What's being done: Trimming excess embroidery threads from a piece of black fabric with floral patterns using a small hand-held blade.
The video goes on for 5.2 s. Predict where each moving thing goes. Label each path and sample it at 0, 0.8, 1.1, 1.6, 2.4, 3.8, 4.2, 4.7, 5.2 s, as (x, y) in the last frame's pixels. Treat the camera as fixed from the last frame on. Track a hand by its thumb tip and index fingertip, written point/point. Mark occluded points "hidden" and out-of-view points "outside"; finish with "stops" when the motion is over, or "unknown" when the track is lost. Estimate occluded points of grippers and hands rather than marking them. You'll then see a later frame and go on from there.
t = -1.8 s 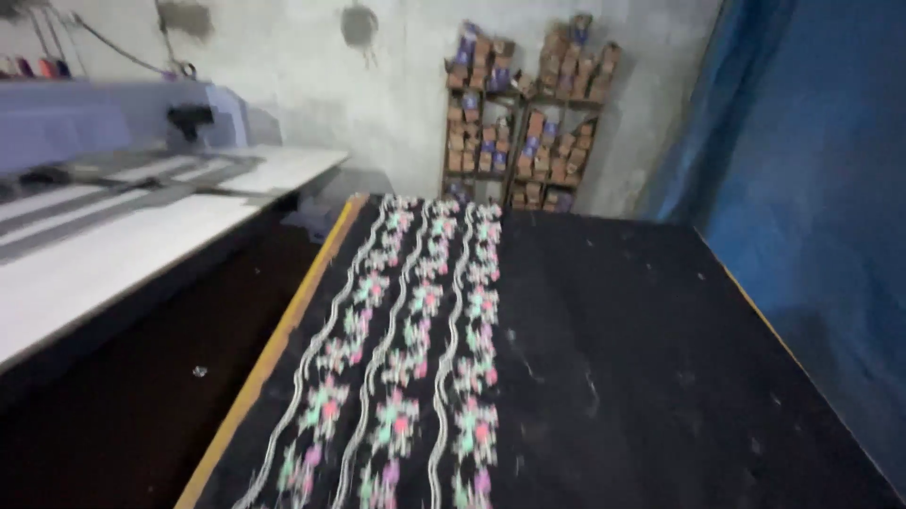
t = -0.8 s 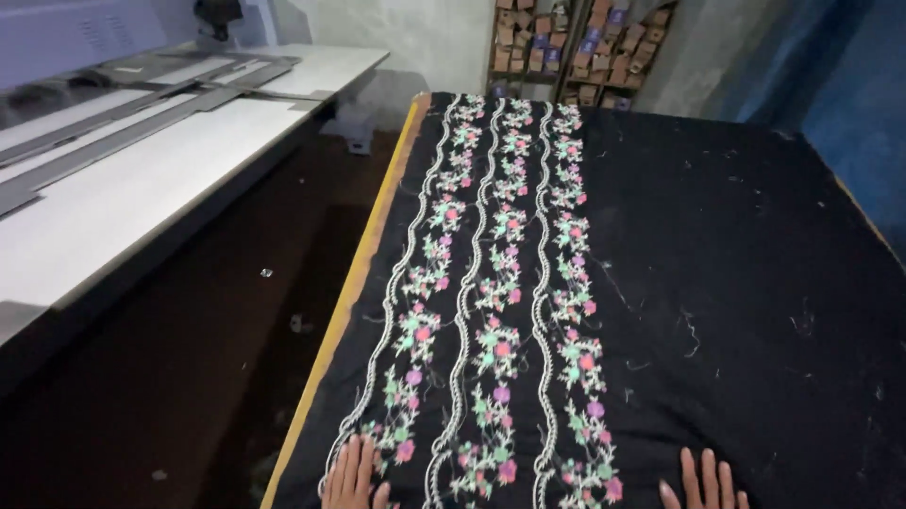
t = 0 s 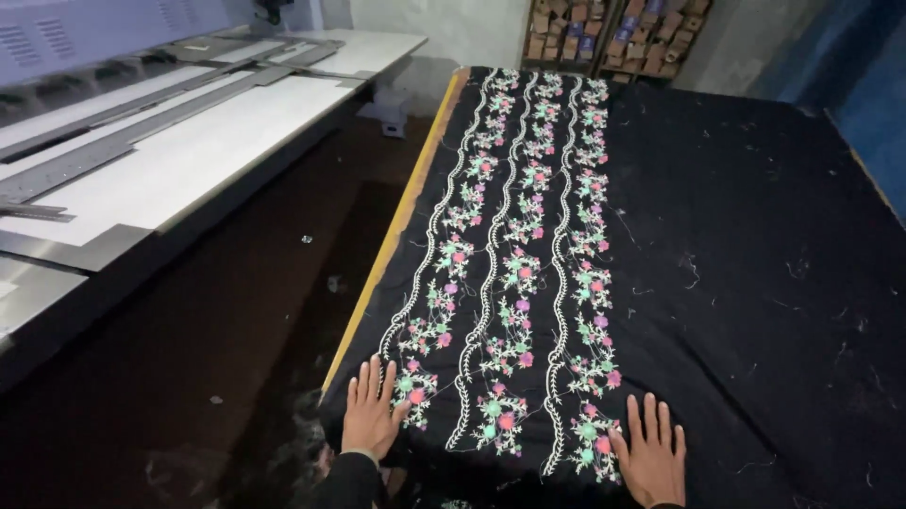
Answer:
small flat metal blade: hidden outside outside outside outside (13, 387) (263, 371) (472, 357) (469, 355)
left hand: (409, 400)/(392, 362) (348, 399)/(300, 358) (213, 378)/(131, 352) outside outside outside (176, 407)/(177, 391) (402, 390)/(403, 372) (400, 343)/(397, 347)
right hand: (611, 430)/(630, 397) (373, 385)/(386, 350) (225, 360)/(239, 322) outside outside (44, 378)/(24, 365) (294, 366)/(267, 348) (481, 373)/(484, 362) (468, 364)/(477, 380)

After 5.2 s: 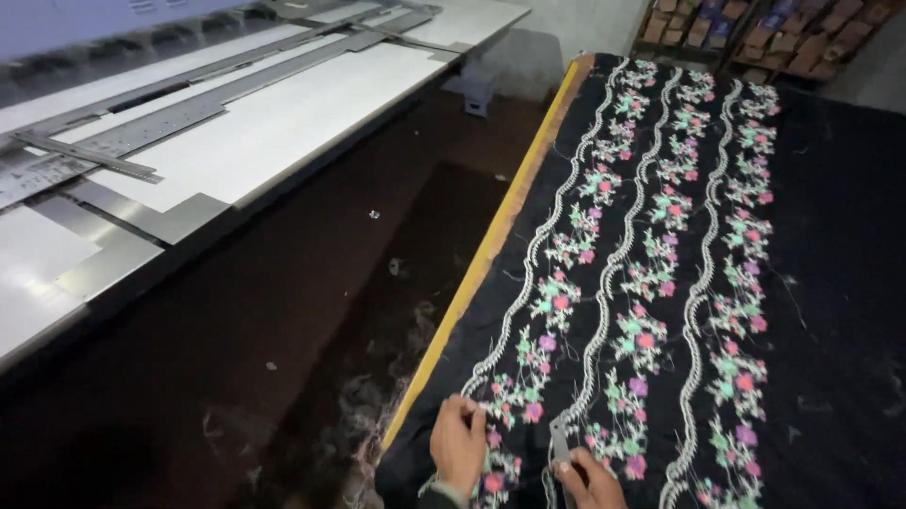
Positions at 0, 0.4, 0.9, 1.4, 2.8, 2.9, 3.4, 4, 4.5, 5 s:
small flat metal blade: (561, 444) (497, 363) (483, 446) (581, 419) (568, 467) (563, 467) (553, 485) (532, 495) outside outside
left hand: (478, 412)/(473, 415) (487, 410)/(496, 416) (462, 438)/(475, 441) (532, 478)/(530, 475) (530, 484)/(532, 484) (538, 481)/(541, 491) (521, 480)/(524, 481) (477, 502)/outside (431, 495)/(437, 507) outside
right hand: (557, 456)/(566, 479) (508, 381)/(509, 394) (494, 457)/(498, 461) (587, 433)/(582, 456) (569, 479)/(570, 501) (565, 479)/(563, 494) (557, 496)/outside outside outside outside

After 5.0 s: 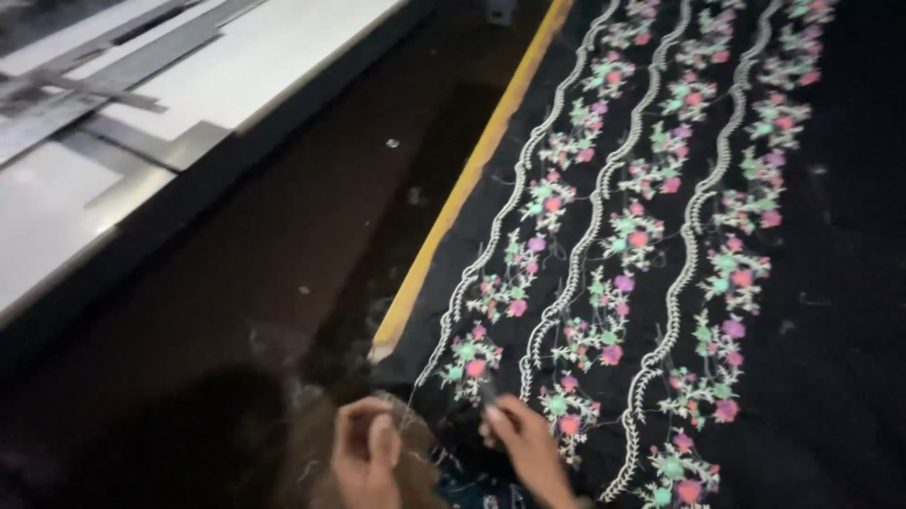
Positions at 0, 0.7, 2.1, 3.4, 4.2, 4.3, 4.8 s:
small flat metal blade: (488, 394) (406, 430) (588, 425) (623, 359) (611, 364) (614, 363) (605, 339)
left hand: (381, 416)/(387, 415) (333, 460)/(342, 456) (517, 425)/(531, 439) (552, 336)/(555, 338) (559, 325)/(557, 327) (552, 320)/(554, 328) (553, 338)/(566, 345)
right hand: (489, 412)/(483, 422) (412, 441)/(420, 454) (582, 449)/(572, 446) (624, 373)/(612, 383) (613, 375)/(603, 387) (616, 379)/(607, 388) (605, 352)/(603, 366)

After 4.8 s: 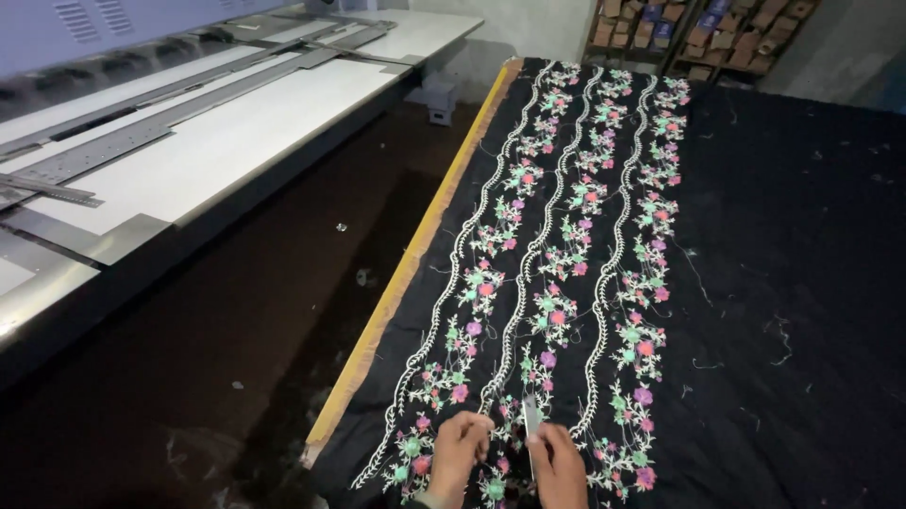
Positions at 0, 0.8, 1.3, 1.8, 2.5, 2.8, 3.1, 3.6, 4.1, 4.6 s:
small flat metal blade: (532, 417) (530, 480) (649, 474) outside (652, 443) (648, 435) (622, 446) (587, 472) (605, 433) (622, 416)
left hand: (481, 421)/(494, 427) (503, 463)/(513, 467) (582, 488)/(601, 482) (608, 481)/(607, 486) (597, 428)/(610, 424) (581, 443)/(591, 445) (607, 438)/(605, 440) (599, 426)/(591, 419) (579, 412)/(561, 408) (555, 387)/(551, 392)
right hand: (533, 431)/(533, 446) (536, 506)/outside (648, 494)/(636, 500) outside (646, 461)/(636, 475) (647, 450)/(630, 461) (630, 466)/(630, 481) (604, 485)/(600, 465) (608, 450)/(599, 463) (626, 433)/(622, 452)

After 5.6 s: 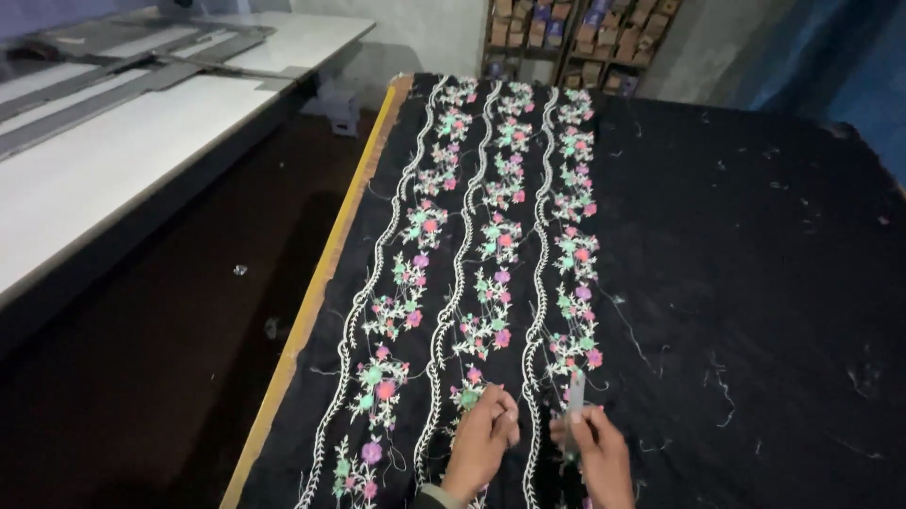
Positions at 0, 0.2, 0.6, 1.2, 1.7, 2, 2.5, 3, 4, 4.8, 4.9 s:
small flat metal blade: (576, 394) (573, 371) (553, 378) (415, 438) (531, 456) (532, 462) outside outside (458, 483) outside outside
left hand: (513, 407)/(512, 419) (522, 402)/(510, 384) (512, 413)/(518, 417) (387, 424)/(401, 430) outside outside outside outside (396, 504)/(409, 507) (383, 494)/(384, 504) (383, 495)/(385, 505)
right hand: (572, 408)/(561, 429) (572, 381)/(559, 396) (553, 392)/(544, 406) (431, 455)/(431, 476) (535, 473)/(524, 495) (535, 481)/(524, 498) outside outside (461, 504)/outside outside outside

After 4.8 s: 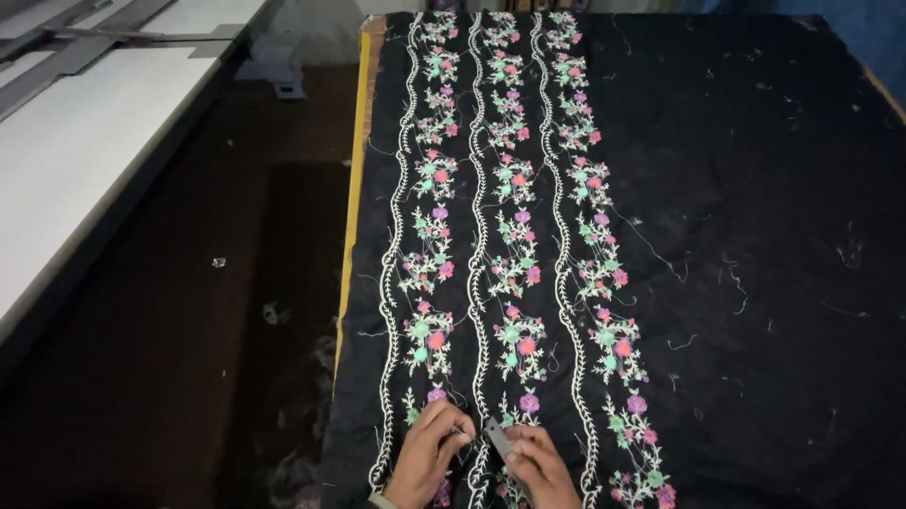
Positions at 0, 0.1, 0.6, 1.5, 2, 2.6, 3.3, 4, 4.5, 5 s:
small flat metal blade: (498, 438) (486, 456) (475, 437) (535, 410) (533, 400) (503, 319) (500, 293) (516, 312) (547, 335) (714, 368)
tangled clump of white thread: hidden hidden hidden hidden hidden (373, 339) (352, 347) (352, 347) (120, 376) (174, 410)
loose strand of white thread: hidden hidden hidden hidden hidden hidden (455, 313) (233, 312) (273, 345) (273, 345)
left hand: (467, 426)/(470, 435) (469, 427)/(472, 435) (450, 415)/(456, 425) (260, 371)/(223, 303) (380, 329)/(384, 329) (352, 331)/(359, 325) (444, 317)/(446, 324) (328, 336)/(310, 298) (206, 388)/(186, 357) (345, 426)/(333, 395)
right hand: (512, 454)/(502, 447) (504, 469)/(504, 482) (483, 441)/(502, 466) (540, 425)/(536, 447) (537, 415)/(528, 436) (498, 337)/(490, 345) (497, 313)/(501, 319) (509, 336)/(506, 336) (535, 358)/(529, 357) (700, 381)/(695, 380)

